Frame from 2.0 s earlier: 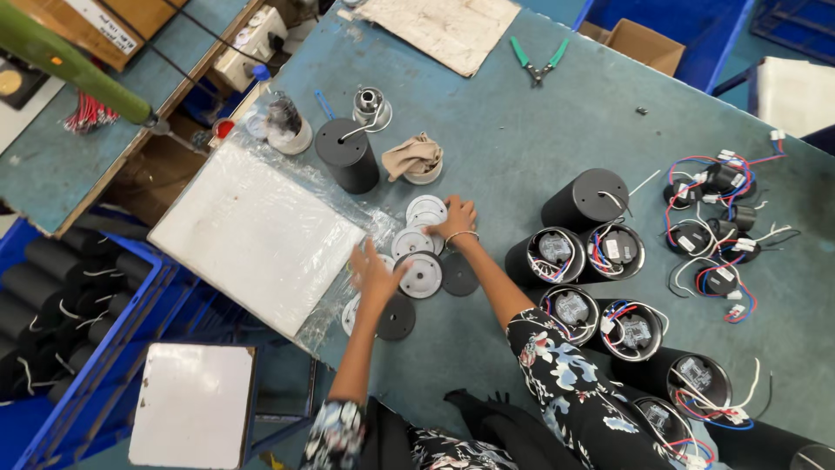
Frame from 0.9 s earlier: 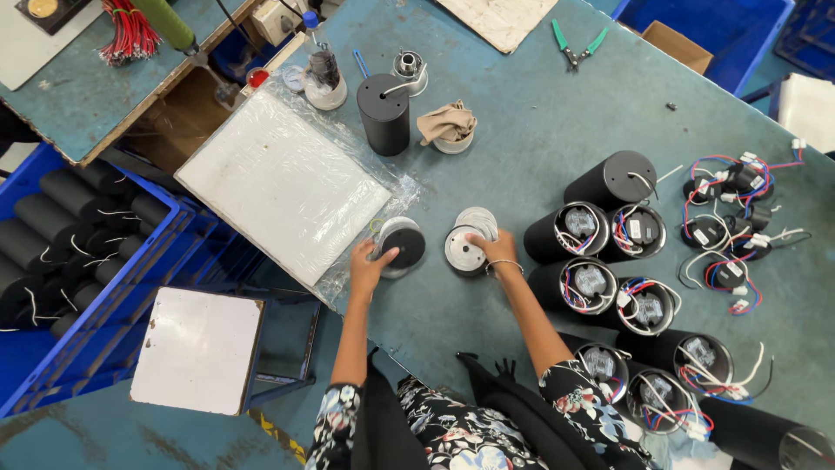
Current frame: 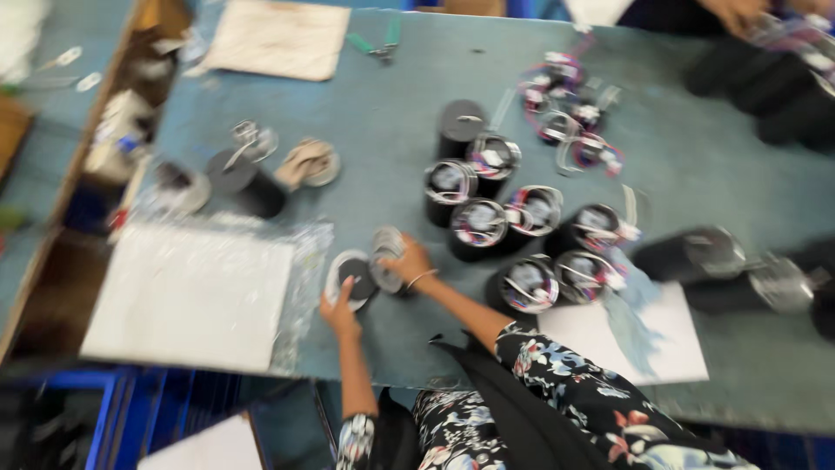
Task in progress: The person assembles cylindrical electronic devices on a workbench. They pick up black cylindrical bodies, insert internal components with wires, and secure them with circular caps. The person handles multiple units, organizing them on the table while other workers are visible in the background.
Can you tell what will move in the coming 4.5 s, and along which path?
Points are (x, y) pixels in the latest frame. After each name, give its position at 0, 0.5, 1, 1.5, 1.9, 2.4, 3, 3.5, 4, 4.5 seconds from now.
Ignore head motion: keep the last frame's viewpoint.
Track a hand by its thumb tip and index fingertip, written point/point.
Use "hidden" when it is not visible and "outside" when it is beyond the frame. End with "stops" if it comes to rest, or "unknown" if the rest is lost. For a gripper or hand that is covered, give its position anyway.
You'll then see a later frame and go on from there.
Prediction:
small stack of round metal caps: (347, 281) (471, 378) (669, 335) (678, 316) (695, 329) stops
large stack of round metal caps: (388, 260) (592, 332) (739, 340) (721, 319) (749, 332) stops
black round cap: (356, 281) (473, 385) (673, 341) (682, 316) (701, 329) stops
black cylinder with finned interior: (691, 256) (691, 256) (691, 256) (691, 256) (695, 247) (710, 194) stops
black cylinder with finned interior: (754, 287) (754, 287) (754, 287) (754, 287) (760, 274) (758, 239) (802, 204) (783, 184) (771, 176) (771, 176)
left hand: (348, 280)/(336, 276) (456, 379)/(449, 362) (650, 330)/(637, 320) (657, 319)/(625, 285) (669, 280)/(623, 234) (689, 224)/(663, 182) (652, 249)/(642, 213) (568, 347)/(574, 330) (682, 386)/(697, 368) (734, 396)/(749, 393)
right hand: (376, 261)/(397, 231) (595, 334)/(592, 296) (746, 335)/(747, 332) (729, 314)/(740, 314) (683, 297)/(739, 269) (718, 257)/(748, 235) (743, 224)/(792, 217) (728, 197)/(799, 201) (781, 379)/(751, 384) (776, 450)/(747, 463)

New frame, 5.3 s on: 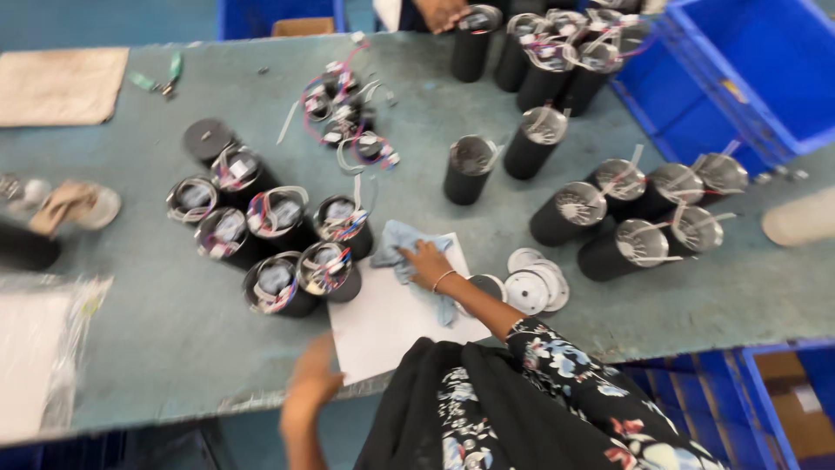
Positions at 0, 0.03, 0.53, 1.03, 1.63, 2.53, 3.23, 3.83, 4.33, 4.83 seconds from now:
light blue cloth: (411, 258) (405, 255) (737, 231) (723, 283) (686, 246) stops
black cylinder with colored wires: (279, 285) (279, 285) (279, 285) (256, 318) (250, 321) (387, 288) stops
black cylinder with colored wires: (329, 272) (329, 272) (329, 272) (329, 272) (310, 298) (427, 254) stops
left hand: (347, 374)/(327, 334) (334, 367)/(303, 328) (314, 317)/(252, 304) (295, 321)/(206, 324) (286, 326)/(200, 330) (412, 313)/(364, 276) (400, 306)/(404, 300) (434, 229)/(432, 218) (435, 228)/(434, 219) (440, 243)/(449, 232)
right hand: (414, 271)/(400, 246) (414, 264)/(398, 247) (691, 195)/(702, 181) (664, 201)/(676, 188) (331, 319)/(331, 293) (463, 269)/(471, 244) (442, 270)/(442, 261) (451, 254)/(452, 251) (459, 228)/(462, 232) (446, 247)/(453, 242)

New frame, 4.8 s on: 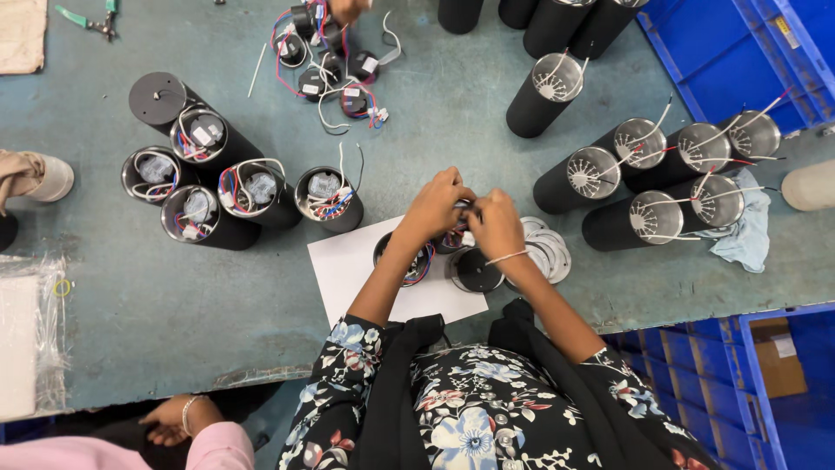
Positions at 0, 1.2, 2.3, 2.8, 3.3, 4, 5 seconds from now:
black round cap: (478, 272) (478, 272) (466, 268) (523, 230) (491, 198) (509, 192) (510, 202)
left hand: (460, 212)/(471, 200) (469, 194)/(466, 190) (461, 189)/(470, 185) (478, 200)/(488, 195) (485, 214)/(486, 212) stops
right hand: (467, 216)/(474, 211) (460, 247)/(456, 236) (458, 292)/(466, 251) (513, 247)/(517, 212) (489, 216)/(482, 179) (503, 202)/(499, 171) (517, 206)/(499, 181)

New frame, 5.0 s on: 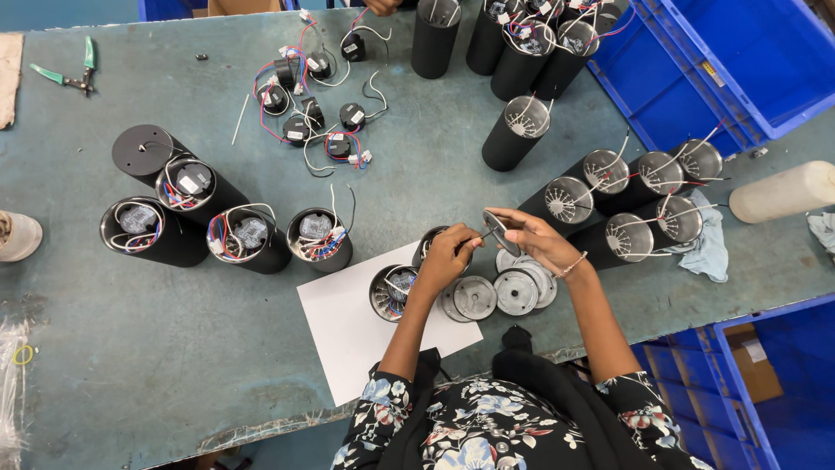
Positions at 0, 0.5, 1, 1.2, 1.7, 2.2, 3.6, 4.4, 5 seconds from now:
small stack of round metal caps: (471, 298) (471, 298) (471, 298) (471, 298) (471, 298) (471, 298) (471, 319) (178, 364) (149, 379)
large stack of round metal caps: (523, 286) (523, 286) (523, 286) (523, 286) (523, 286) (523, 286) (523, 286) (523, 286) (508, 300)
black round cap: (501, 232) (500, 231) (497, 234) (479, 233) (481, 228) (488, 235) (463, 244) (468, 243) (458, 245)
left hand: (478, 242)/(480, 243) (479, 242)/(479, 243) (481, 245)/(480, 243) (480, 243)/(481, 239) (476, 243)/(476, 240) (486, 242)/(482, 244) (479, 337)/(480, 290) (213, 355)/(146, 362) (524, 342)/(505, 290)
right hand: (508, 235)/(489, 213) (513, 228)/(492, 212) (503, 234)/(486, 215) (486, 246)/(475, 219) (484, 246)/(475, 216) (497, 234)/(477, 215) (464, 255)/(454, 224) (470, 257)/(461, 225) (457, 262)/(448, 229)

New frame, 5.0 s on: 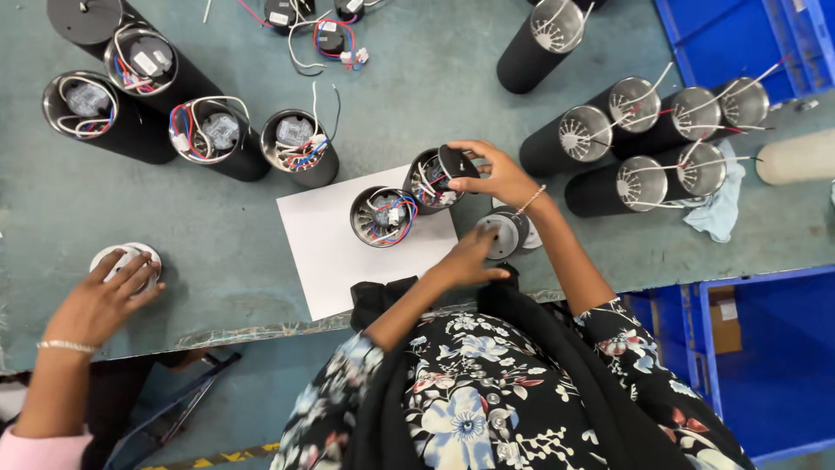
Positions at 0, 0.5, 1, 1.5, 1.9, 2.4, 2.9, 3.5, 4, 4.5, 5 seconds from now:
large stack of round metal caps: (504, 234) (496, 232) (271, 263) (202, 256) stops
black round cap: (457, 166) (453, 166) (459, 165) (462, 162) (463, 161) (456, 164) (456, 163) (463, 163) (442, 181) (438, 179) (436, 187)
left hand: (510, 277)/(501, 222) (490, 262)/(498, 220) (292, 284)/(265, 255) (283, 197)/(270, 184) (454, 171)/(457, 157) (433, 161)/(441, 153) (446, 181)/(450, 160) (460, 175)/(467, 169) (426, 227)/(430, 223) (457, 232)/(423, 211) (458, 221)/(410, 162)
right hand: (452, 185)/(449, 147) (449, 187)/(446, 148) (455, 183)/(451, 144) (468, 174)/(456, 144) (473, 168)/(458, 142) (447, 193)/(447, 140) (447, 194)/(449, 140) (446, 195)/(448, 138) (438, 216)/(437, 151) (438, 218)/(431, 151) (447, 218)/(433, 157)

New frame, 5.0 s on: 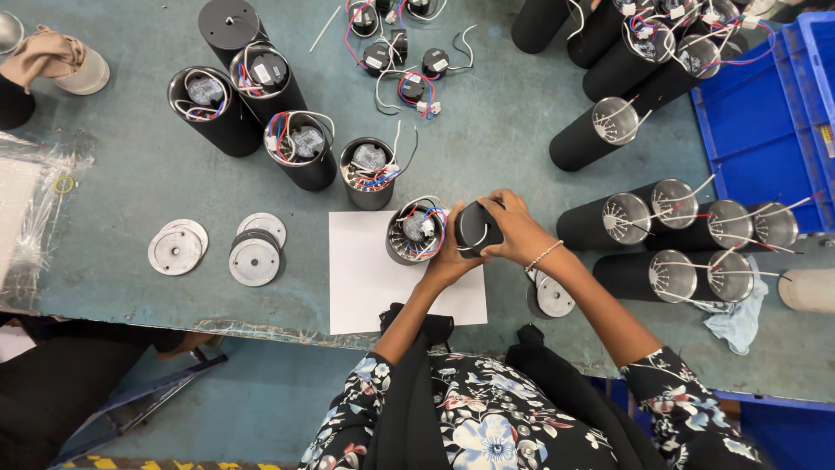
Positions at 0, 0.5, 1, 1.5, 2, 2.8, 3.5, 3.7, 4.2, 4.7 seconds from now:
right hand: (484, 257)/(481, 200) (480, 256)/(485, 201) (485, 255)/(484, 200) (481, 255)/(489, 200) (475, 250)/(477, 197) (488, 255)/(474, 202) (482, 254)/(483, 199) (467, 243)/(501, 200) (486, 252)/(472, 201) (467, 247)/(492, 207)

